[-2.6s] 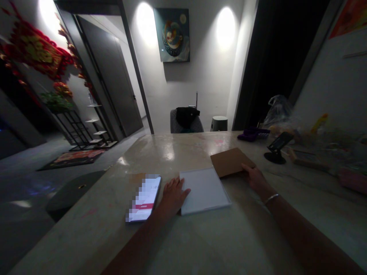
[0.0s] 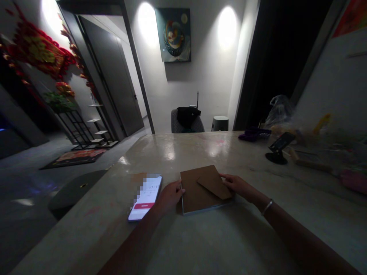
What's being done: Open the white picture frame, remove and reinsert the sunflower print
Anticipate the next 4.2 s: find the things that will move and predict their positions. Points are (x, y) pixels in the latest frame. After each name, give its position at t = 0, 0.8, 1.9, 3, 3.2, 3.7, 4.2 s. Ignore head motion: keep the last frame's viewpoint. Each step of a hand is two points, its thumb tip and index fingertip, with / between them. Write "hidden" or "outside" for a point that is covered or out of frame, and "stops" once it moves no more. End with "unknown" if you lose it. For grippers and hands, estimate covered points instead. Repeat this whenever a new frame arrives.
white picture frame: (204, 190) (204, 190) (207, 196) (210, 208) (211, 208) (208, 207) (209, 207)
brown backing board with stand: (204, 188) (204, 189) (207, 194) (210, 207) (212, 207) (209, 206) (209, 206)
left hand: (184, 190)/(185, 181) (190, 205)/(190, 182) (184, 196)/(190, 186) (196, 195)/(197, 184) (197, 195)/(198, 184) (191, 191)/(189, 180) (197, 210)/(187, 181)
right hand: (222, 182)/(216, 174) (222, 195)/(214, 179) (219, 188)/(214, 176) (216, 193)/(211, 182) (218, 191)/(212, 182) (229, 198)/(219, 177) (232, 209)/(221, 179)

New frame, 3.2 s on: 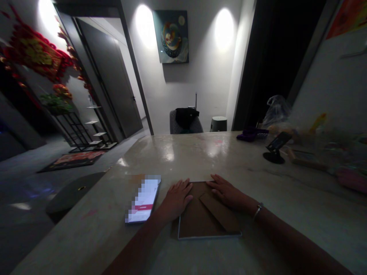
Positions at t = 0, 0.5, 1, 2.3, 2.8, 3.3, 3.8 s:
white picture frame: (206, 209) (204, 208) (204, 208) (202, 196) (205, 196) stops
brown backing board with stand: (206, 208) (204, 207) (204, 207) (202, 195) (205, 195) stops
left hand: (192, 196)/(193, 185) (186, 192)/(184, 182) (191, 211)/(183, 182) (188, 198)/(180, 179) (189, 208)/(181, 184) (197, 210)/(190, 192) (198, 207)/(191, 191)
right hand: (212, 192)/(207, 183) (223, 198)/(214, 178) (226, 209)/(215, 180) (221, 188)/(214, 178) (223, 190)/(216, 183) (212, 206)/(206, 190) (216, 200)/(212, 191)

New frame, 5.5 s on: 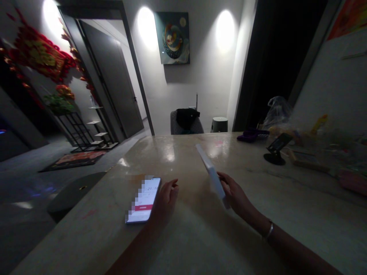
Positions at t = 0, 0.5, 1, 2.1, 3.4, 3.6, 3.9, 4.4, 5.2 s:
white picture frame: (212, 176) (206, 183) (203, 183) (200, 193) (201, 193) (200, 182) (202, 172) (208, 187) (202, 195)
brown backing board with stand: hidden hidden hidden hidden hidden hidden (186, 182) (208, 185) (202, 193)
sunflower print: hidden (206, 181) (202, 182) (200, 192) (201, 192) (200, 182) (204, 172) hidden hidden
left hand: (177, 188)/(178, 180) (185, 188)/(185, 181) (183, 195)/(182, 179) (183, 191)/(181, 195) (173, 183)/(179, 190) (170, 182)/(178, 186) (167, 180)/(172, 180) (189, 189)/(193, 186) (180, 190)/(181, 185)
right hand: (220, 183)/(214, 176) (207, 201)/(200, 193) (208, 204)/(202, 205) (217, 186)/(222, 197) (206, 216)/(204, 212) (208, 204)/(207, 202) (211, 192)/(213, 193) (206, 202)/(201, 193) (216, 188)/(214, 188)

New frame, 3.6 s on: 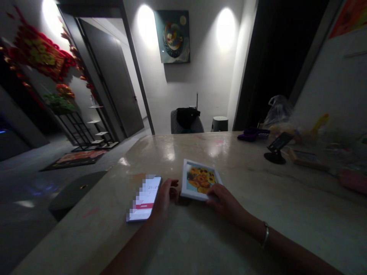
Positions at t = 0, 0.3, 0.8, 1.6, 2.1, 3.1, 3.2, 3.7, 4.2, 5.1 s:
white picture frame: (201, 180) (203, 170) (209, 185) (202, 193) (202, 188) (199, 201) (198, 201) (199, 201) (205, 194) (204, 194)
brown backing board with stand: hidden (187, 180) (209, 182) (202, 192) (201, 186) (199, 199) (198, 199) (199, 199) (205, 192) (204, 191)
sunflower print: (201, 180) (205, 170) hidden hidden hidden hidden hidden hidden hidden hidden
left hand: (171, 180)/(179, 184) (168, 178)/(173, 178) (190, 186)/(194, 184) (181, 188)/(182, 183) (182, 187)/(185, 180) (179, 179)/(180, 174) (178, 178)/(178, 174) (178, 179)/(180, 176) (189, 191)/(192, 184) (188, 199)/(192, 182)
right hand: (209, 201)/(208, 199) (212, 190)/(214, 191) (207, 199)/(202, 191) (217, 186)/(215, 186) (211, 200)/(206, 183) (212, 203)/(204, 195) (210, 205)/(202, 196) (210, 203)/(204, 196) (213, 195)/(210, 188) (213, 193)/(211, 186)

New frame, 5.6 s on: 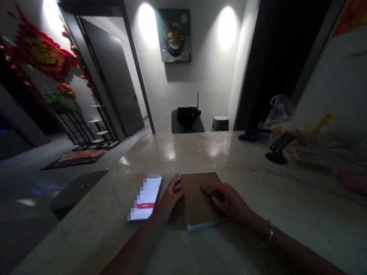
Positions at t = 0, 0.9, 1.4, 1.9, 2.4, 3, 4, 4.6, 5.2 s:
white picture frame: (205, 200) (204, 202) (205, 202) (200, 204) (196, 203) (199, 190) (207, 190) stops
brown backing board with stand: (204, 198) (218, 176) (236, 172) (238, 171) stops
sunflower print: hidden (203, 201) (205, 202) (200, 203) (196, 202) (199, 190) (206, 188) (206, 184) (204, 180)
left hand: (187, 189)/(179, 174) (184, 192)/(183, 181) (185, 196)/(183, 187) (176, 194)/(178, 189) (172, 191)/(177, 187) (179, 194)/(181, 183) (191, 193)/(193, 185) (193, 192)/(196, 186) (192, 195)/(190, 187)
right hand: (215, 198)/(211, 195) (222, 179)/(221, 178) (237, 174)/(231, 174) unknown

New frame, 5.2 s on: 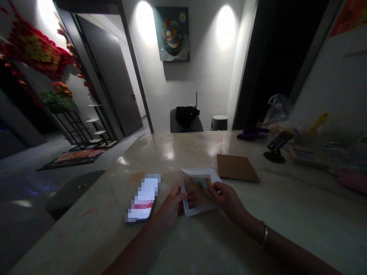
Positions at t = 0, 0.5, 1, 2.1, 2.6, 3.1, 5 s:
sunflower print: (201, 179) (197, 180) (208, 168) (200, 189) (201, 189) (198, 190) (196, 190)
left hand: (189, 194)/(187, 187) (185, 187)/(189, 185) (182, 192)/(181, 181) (184, 190)/(178, 174) (184, 194)/(184, 183) (183, 195)/(182, 185) (180, 196)/(179, 187)
right hand: (209, 188)/(210, 196) (207, 193)/(210, 201) (218, 179)/(217, 181) (220, 187)/(219, 179) (220, 191)/(217, 184) (219, 193)/(217, 186) unknown

